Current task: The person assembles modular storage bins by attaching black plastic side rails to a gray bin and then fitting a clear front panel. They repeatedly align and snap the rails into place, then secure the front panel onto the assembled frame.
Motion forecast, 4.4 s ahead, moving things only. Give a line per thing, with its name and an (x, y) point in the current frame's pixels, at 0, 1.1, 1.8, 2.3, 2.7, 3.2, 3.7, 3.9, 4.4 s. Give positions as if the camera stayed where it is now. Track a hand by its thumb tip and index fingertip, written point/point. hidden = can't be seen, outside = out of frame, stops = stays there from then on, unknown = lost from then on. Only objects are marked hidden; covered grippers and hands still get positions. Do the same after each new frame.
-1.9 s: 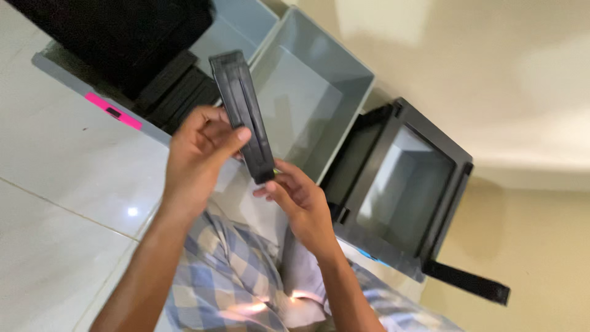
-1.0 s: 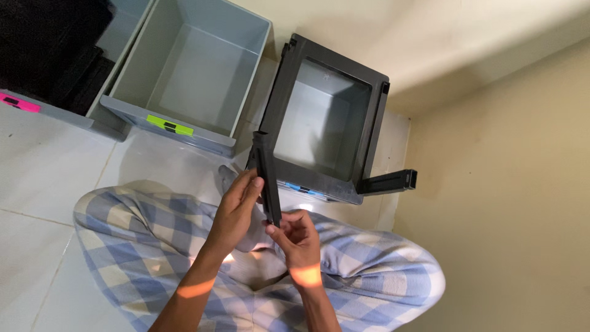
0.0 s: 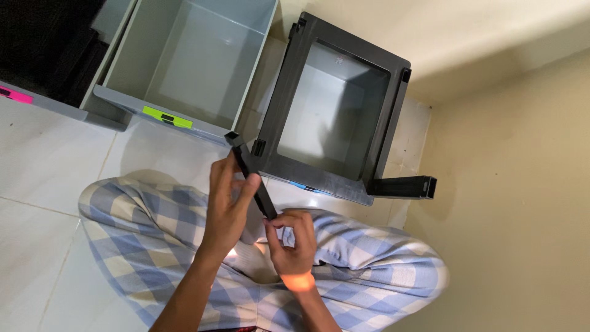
black plastic side rail: (252, 175) (263, 112) (272, 126) (277, 136) (273, 137) (271, 142) (276, 153) stops
left hand: (255, 177)/(244, 148) (260, 143)/(257, 113) (267, 157)/(260, 121) (265, 165)/(265, 133) (264, 165)/(263, 135) (267, 179)/(257, 138) (267, 185)/(258, 143) (268, 186)/(258, 143) (274, 190)/(261, 147)
right hand: (267, 222)/(276, 223) (278, 179)/(288, 164) (276, 183)/(290, 158) (277, 184)/(290, 158) (278, 185)/(289, 159) (284, 189)/(293, 159) (284, 191)/(293, 163) (285, 193)/(294, 165) (292, 194)/(299, 167)

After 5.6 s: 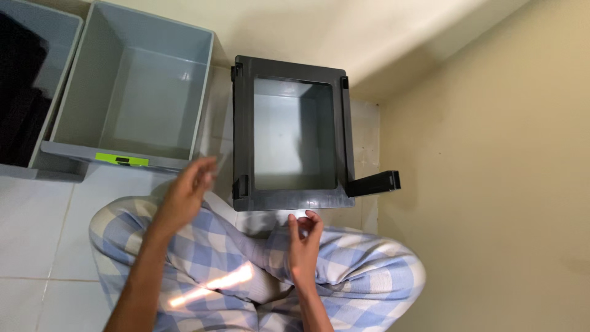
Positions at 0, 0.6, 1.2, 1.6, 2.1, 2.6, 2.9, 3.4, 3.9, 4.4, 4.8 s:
black plastic side rail: (242, 187) (242, 187) (267, 202) (288, 217) (315, 216) (316, 213) (321, 212) (356, 205) (363, 194) (359, 192) (359, 189)
left hand: (209, 177)/(213, 162) (247, 111)/(241, 107) (251, 123)/(242, 125) (252, 137)/(245, 135) (250, 155)/(241, 152) (211, 114)/(197, 101) (213, 123)/(201, 112) (224, 161)/(203, 151) (224, 175)/(200, 151) (215, 165)/(201, 146) (207, 180)/(201, 160)
right hand: (291, 218)/(306, 212) (291, 206)/(295, 208) (317, 205)/(318, 207) (331, 201)/(330, 201) (342, 182)/(340, 180) (310, 227)/(328, 208) (308, 224)/(332, 203) (338, 214)/(354, 193) (328, 203)/(353, 179) (319, 203)/(350, 180) (314, 202)/(352, 186)

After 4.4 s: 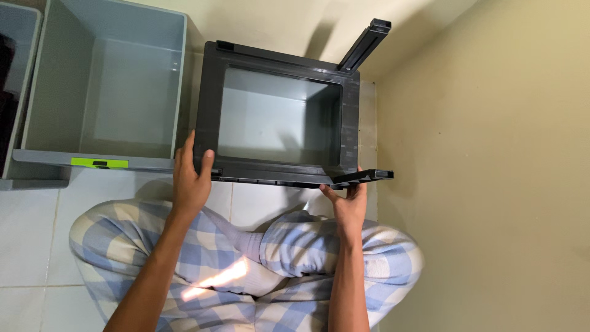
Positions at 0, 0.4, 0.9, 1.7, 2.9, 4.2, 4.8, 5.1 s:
black plastic side rail: (363, 176) (365, 174) (382, 162) stops
gray bin with black frame: (279, 116) (281, 113) (290, 113) stops
left hand: (208, 151)/(193, 131) (200, 168)/(193, 146) (231, 188)/(217, 155) (231, 189)/(220, 159) (234, 190)/(208, 149) (230, 183)/(203, 145) (217, 177)/(206, 149) (218, 177)/(205, 148)
right hand: (320, 188)/(352, 163) (314, 187)/(354, 169) (325, 183)/(367, 176) (262, 183)/(263, 156) (261, 187)/(264, 161) (255, 186)/(262, 156) (249, 185)/(249, 161) (249, 186)/(249, 161)

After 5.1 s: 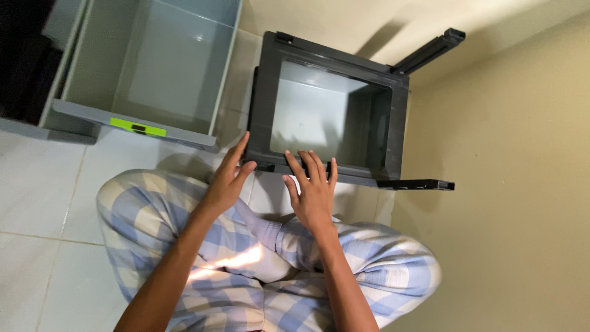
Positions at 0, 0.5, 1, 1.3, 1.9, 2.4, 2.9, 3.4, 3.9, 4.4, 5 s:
black plastic side rail: hidden hidden outside outside outside outside outside outside outside (164, 106) (273, 126)
left hand: (254, 163)/(246, 132) (179, 162)/(173, 138) (42, 136)/(26, 120) (46, 128)/(34, 113) (56, 151)/(54, 138) (60, 124)/(43, 114) (58, 126)/(59, 106) (48, 118)/(44, 99) (61, 114)/(9, 76) (207, 163)/(189, 129) (255, 154)/(263, 127)
right hand: (284, 177)/(289, 152) (246, 171)/(252, 139) (162, 150)/(153, 125) (152, 130)/(133, 112) (164, 137)/(152, 120) (70, 136)/(50, 113) (67, 134)/(55, 112) (70, 132)/(59, 112) (90, 129)/(93, 105) (221, 137)/(228, 115) (277, 145)/(283, 128)

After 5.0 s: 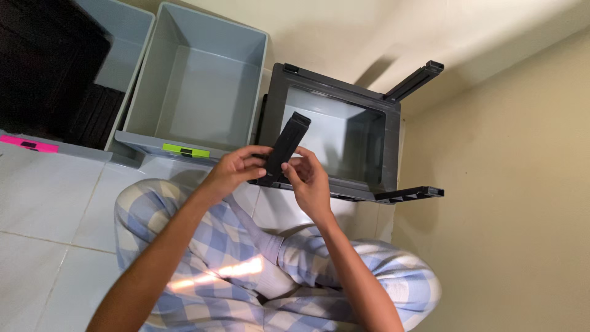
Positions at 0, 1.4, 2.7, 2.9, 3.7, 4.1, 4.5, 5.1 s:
black plastic side rail: (286, 148) (285, 155) (275, 168) (273, 157) (276, 141) (287, 148) (282, 163) (281, 162)
left hand: (264, 173)/(272, 148) (265, 179)/(264, 166) (262, 181)/(257, 166) (261, 176)/(259, 164) (264, 164)/(264, 148) (268, 168)/(268, 148) (267, 181)/(265, 164) (266, 182)/(264, 167)
right hand: (284, 165)/(290, 149) (285, 172)/(293, 152) (276, 184)/(282, 172) (272, 186)/(280, 174) (267, 184)/(275, 171) (274, 176)/(280, 164) (276, 177)/(283, 173) (274, 182)/(283, 172)

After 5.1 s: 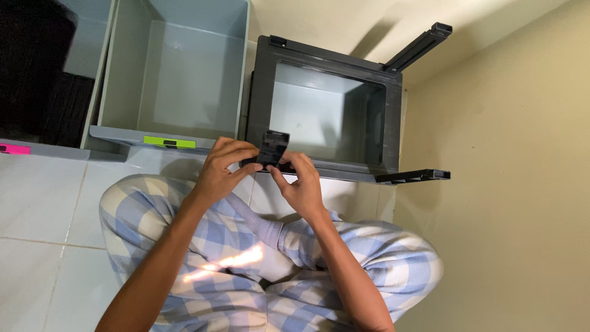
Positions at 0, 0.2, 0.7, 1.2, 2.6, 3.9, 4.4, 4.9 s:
black plastic side rail: (413, 176) (413, 176) (413, 176) (413, 176) (437, 182) (468, 159) (469, 133) (469, 109)
gray bin with black frame: (326, 112) (326, 112) (326, 112) (326, 112) (338, 123) (347, 136) stops
black plastic side rail: (272, 149) (272, 154) (270, 152) (271, 152) (288, 168) (326, 200) (356, 208) (373, 209)
left hand: (261, 170)/(258, 153) (260, 171)/(257, 155) (260, 170)/(256, 154) (259, 171)/(256, 157) (271, 176)/(264, 153) (288, 128)/(272, 94) (278, 149)/(264, 124) (283, 172)/(265, 146)
right hand: (269, 169)/(278, 158) (269, 170)/(280, 162) (267, 171)/(281, 164) (268, 172)/(277, 163) (335, 180)/(336, 193) (342, 200)/(352, 184) (357, 192)/(368, 181) (377, 183)/(380, 169)

